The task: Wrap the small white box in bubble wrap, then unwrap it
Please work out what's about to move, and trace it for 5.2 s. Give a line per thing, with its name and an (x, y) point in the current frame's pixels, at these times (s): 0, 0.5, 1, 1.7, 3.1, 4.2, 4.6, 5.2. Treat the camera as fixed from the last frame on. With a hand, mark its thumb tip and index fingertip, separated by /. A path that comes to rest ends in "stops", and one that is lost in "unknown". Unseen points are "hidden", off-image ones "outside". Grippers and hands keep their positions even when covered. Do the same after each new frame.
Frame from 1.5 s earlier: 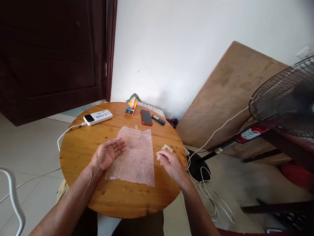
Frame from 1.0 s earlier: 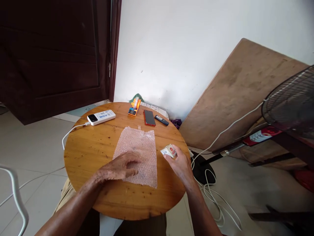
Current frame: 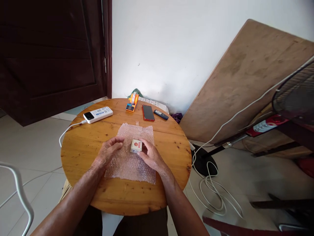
small white box with red logo: (136, 146) (136, 148) (133, 152) stops
sheet of bubble wrap: (133, 152) (133, 152) (133, 152) (134, 142) (137, 146) (137, 146) (136, 142) (135, 142)
left hand: (124, 145)/(124, 141) (125, 146)/(126, 143) (123, 143)/(124, 141) (130, 149)/(129, 140) (130, 146)/(130, 146) (131, 147)/(130, 146) (131, 147)/(131, 146) (118, 143)/(117, 142)
right hand: (140, 153)/(137, 139) (139, 153)/(136, 140) (138, 180)/(132, 176) (144, 143)/(139, 145) (139, 148)/(142, 149) (148, 145)/(148, 146) (135, 154)/(130, 151) (133, 156)/(127, 153)

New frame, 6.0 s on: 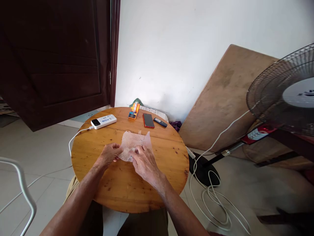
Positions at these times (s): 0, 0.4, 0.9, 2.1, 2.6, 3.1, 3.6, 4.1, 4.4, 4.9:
sheet of bubble wrap: (135, 146) (136, 144) (138, 144) (143, 150) (142, 150) (140, 148) stops
left hand: (123, 149)/(122, 150) (132, 149)/(129, 150) (134, 153)/(136, 154) (134, 156)/(140, 149) (135, 156)/(140, 148) (136, 155)/(141, 150) (136, 155)/(140, 149) (133, 155)/(136, 150) (133, 155)/(135, 153) (134, 156)/(137, 149)
right hand: (134, 158)/(131, 156) (134, 159)/(132, 155) (141, 158)/(137, 159) (155, 156)/(152, 153) (149, 159)/(151, 148) (144, 151)/(146, 143) (142, 149)/(140, 144) (138, 159)/(136, 145) (143, 156)/(140, 144) (141, 147)/(137, 147)

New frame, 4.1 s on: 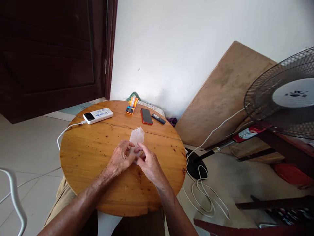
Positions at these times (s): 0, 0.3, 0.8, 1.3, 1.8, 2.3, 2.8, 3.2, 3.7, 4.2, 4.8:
left hand: (132, 154)/(135, 148) (132, 154)/(133, 151) (132, 155)/(135, 147) (132, 155)/(137, 142) (132, 156)/(139, 142) (133, 157)/(141, 147) stops
right hand: (137, 158)/(135, 143) (143, 156)/(139, 142) (141, 145)/(137, 146) (141, 147)/(136, 146) (141, 138)/(132, 137) (146, 133)/(142, 137) (147, 136)/(147, 131) (140, 133)/(141, 135) (140, 134)/(142, 136) (139, 134)/(139, 135) (140, 130)/(138, 130)

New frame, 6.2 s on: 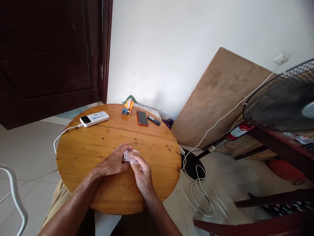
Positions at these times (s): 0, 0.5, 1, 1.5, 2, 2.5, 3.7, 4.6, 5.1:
small white box with red logo: hidden hidden hidden (130, 161) (131, 158) (129, 158) (130, 165) (133, 168) (131, 167)
sheet of bubble wrap: (130, 156) (129, 155) (130, 153) (131, 158) (131, 155) (129, 156) (130, 162) (132, 165) (131, 165)
left hand: (126, 164)/(132, 150) (130, 158)/(131, 151) (131, 152)/(129, 152) (132, 153)/(131, 147) (132, 151)/(132, 146) (131, 151)/(131, 149) (134, 160)/(135, 150) (136, 163)/(135, 158) (133, 162)/(133, 158)
right hand: (132, 160)/(127, 156) (134, 154)/(129, 151) (129, 161)/(132, 141) (133, 156)/(136, 142) (136, 153)/(139, 142) (135, 154)/(138, 144) (138, 152)/(139, 145) stops

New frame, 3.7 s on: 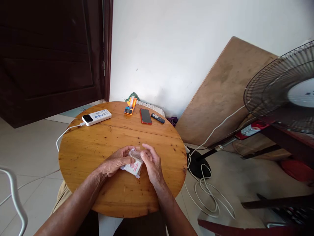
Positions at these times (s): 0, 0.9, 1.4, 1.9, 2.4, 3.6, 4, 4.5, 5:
left hand: (137, 162)/(138, 150) (140, 164)/(139, 159) (137, 163)/(136, 159) (137, 161)/(136, 157) (137, 161)/(137, 158) (135, 159)/(136, 158) stops
right hand: (142, 152)/(142, 145) (142, 151)/(142, 146) (142, 152)/(144, 146) (142, 154)/(142, 147) (139, 159)/(136, 151) (138, 158)/(132, 154) (138, 159)/(132, 157) (137, 160)/(131, 159) (136, 164)/(131, 162)

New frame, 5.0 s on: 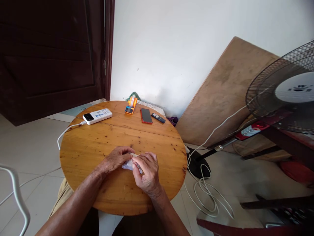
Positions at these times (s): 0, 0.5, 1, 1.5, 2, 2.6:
small white box with red logo: (130, 164) (135, 161) (135, 159) (135, 158) (135, 157) (137, 155)
sheet of bubble wrap: (130, 163) (133, 161) (134, 159) (133, 158) (134, 157) (136, 155)
left hand: (134, 157)/(135, 154) (133, 157)/(135, 154) (133, 152)/(134, 147) (130, 152)/(132, 147) (131, 152)/(132, 147) (133, 153)/(134, 145)
right hand: (136, 163)/(131, 161) (136, 164)/(138, 147) (134, 166)/(138, 146) (135, 166)/(137, 146) (136, 164)/(139, 145) (138, 162)/(141, 144)

